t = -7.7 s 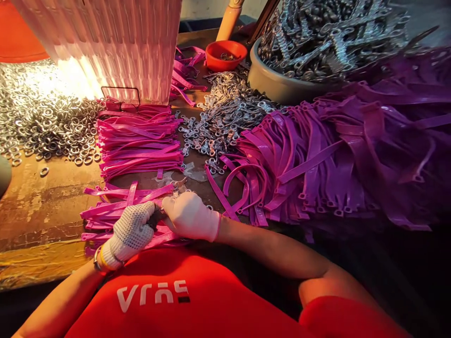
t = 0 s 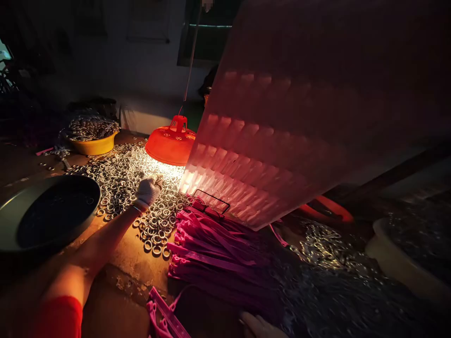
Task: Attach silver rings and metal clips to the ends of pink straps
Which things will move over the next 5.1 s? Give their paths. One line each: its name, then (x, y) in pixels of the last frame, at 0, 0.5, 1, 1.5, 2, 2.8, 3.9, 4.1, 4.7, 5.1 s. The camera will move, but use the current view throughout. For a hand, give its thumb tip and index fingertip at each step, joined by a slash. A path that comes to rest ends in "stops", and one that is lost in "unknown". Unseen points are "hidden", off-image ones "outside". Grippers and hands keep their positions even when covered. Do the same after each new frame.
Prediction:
handful of silver rings: (154, 183) (134, 211) (137, 240) (159, 290) outside outside hidden hidden outside outside
pink strap: hidden hidden hidden hidden hidden hidden hidden (250, 271) outside outside
left hand: (161, 177)/(160, 177) (133, 195)/(135, 197) (133, 217)/(140, 219) (165, 266)/(168, 264) (203, 332)/(206, 331) outside (263, 281)/(258, 286) (268, 279)/(262, 285) outside outside

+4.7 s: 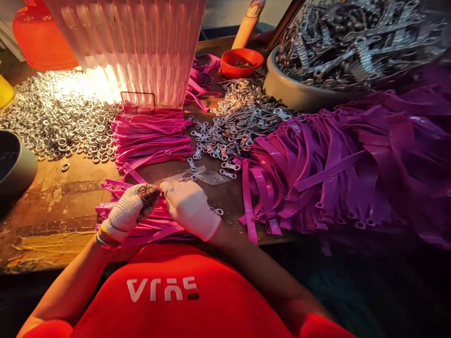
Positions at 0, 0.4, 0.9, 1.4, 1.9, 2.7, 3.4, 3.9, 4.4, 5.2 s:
handful of silver rings: (147, 203) (145, 191) (143, 179) (141, 167) (147, 171) (157, 177) (141, 184) (131, 198) (137, 204) (146, 213)
pink strap: (140, 178) (139, 180) (140, 180) (159, 194) (159, 194) (159, 194) (159, 194) hidden hidden hidden
pink strap: hidden hidden hidden hidden hidden hidden (144, 131) (150, 185) (150, 182) (157, 172)
metal clip: hidden hidden hidden (189, 162) (184, 165) (171, 164) (162, 142) (167, 220) (168, 194) (166, 200)
left hand: (159, 190)/(154, 202) (164, 202)/(157, 213) (163, 203)/(161, 209) (146, 144)/(155, 154) (159, 162)/(162, 160) (169, 166)/(167, 172) (152, 164)/(153, 169) (134, 172)/(142, 182) (162, 205)/(169, 200) (159, 198)/(158, 204)
right hand: (167, 194)/(164, 192) (167, 204)/(163, 191) (168, 209)/(172, 205) (189, 168)/(190, 161) (187, 167)/(179, 162) (174, 166)/(176, 170) (161, 143)/(163, 153) (165, 219)/(174, 229) (170, 194)/(178, 208) (171, 204)/(162, 198)

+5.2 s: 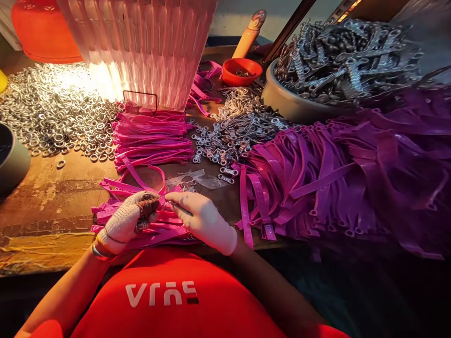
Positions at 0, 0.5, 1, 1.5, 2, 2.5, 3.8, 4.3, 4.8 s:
handful of silver rings: (146, 215) hidden hidden hidden hidden (157, 208) (155, 222) (156, 209) hidden
pink strap: (159, 173) (163, 172) (163, 167) (163, 175) (148, 193) hidden hidden hidden hidden
metal clip: hidden hidden hidden hidden hidden (206, 148) (166, 202) (170, 192) (185, 158)
left hand: (160, 199)/(158, 205) (162, 197)/(160, 206) (166, 199)/(164, 205) (167, 206)/(169, 210) (131, 201)/(135, 199) (164, 186)/(176, 195) (170, 202)/(165, 212) (173, 191)/(165, 202) (173, 142)/(173, 142)
right hand: (173, 206)/(163, 200) (171, 202)/(168, 202) (172, 193)/(168, 189) (174, 207)/(176, 205) (180, 224)/(191, 213) (206, 151)/(209, 149) (173, 204)/(165, 200) (173, 196)/(169, 193) (185, 158)/(180, 163)

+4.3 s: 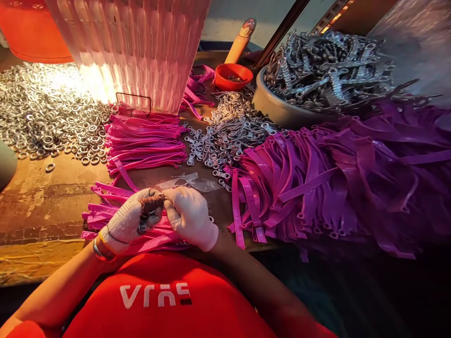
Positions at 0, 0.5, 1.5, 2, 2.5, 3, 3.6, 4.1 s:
handful of silver rings: (148, 215) hidden hidden (128, 203) (137, 214) hidden hidden (149, 220)
pink strap: hidden (146, 152) (159, 178) (143, 208) (144, 236) (144, 243) (144, 239) (152, 237)
metal clip: (163, 197) (177, 162) (161, 192) (160, 194) (158, 195) (164, 199) (170, 204) hidden
left hand: (166, 197)/(158, 208) (166, 146)/(166, 146) (152, 212)/(159, 205) (137, 185)/(141, 185) (152, 194)/(148, 211) (162, 215)/(158, 218) (169, 203)/(164, 212) (167, 205)/(161, 215)
right hand: (166, 201)/(162, 197) (178, 162)/(173, 167) (163, 180)/(156, 190) (147, 241)/(154, 251) (163, 198)/(156, 191) (168, 204)/(165, 203) (169, 209)/(169, 194) (163, 216)/(177, 202)

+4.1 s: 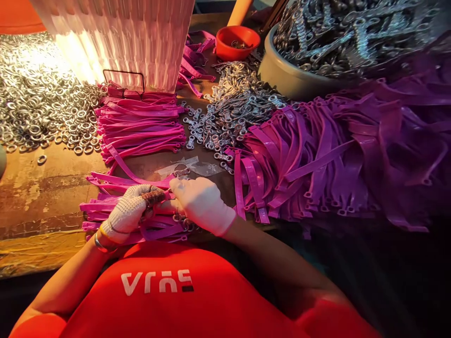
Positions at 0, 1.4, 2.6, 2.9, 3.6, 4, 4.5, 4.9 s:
handful of silver rings: (147, 208) (113, 201) (152, 210) (152, 206) hidden hidden hidden hidden
pink strap: (151, 225) (143, 235) hidden hidden hidden hidden hidden hidden
pink strap: hidden hidden hidden hidden hidden (136, 142) (138, 140) (130, 158)
metal clip: hidden hidden hidden (168, 183) (166, 189) (177, 168) (181, 165) (166, 176)
left hand: (165, 193)/(160, 203) (126, 183)/(131, 182) (160, 189)/(163, 195) (161, 186)/(167, 189) (164, 187)/(159, 196) (169, 137)/(167, 142) (174, 137)/(174, 137) (163, 173)/(159, 183)
right hand: (162, 203)/(175, 189) (173, 193)/(180, 185) (163, 201)/(147, 198) (170, 186)/(165, 176) (166, 192)/(171, 196) (179, 171)/(177, 179) (183, 171)/(177, 163) (171, 180)/(164, 174)

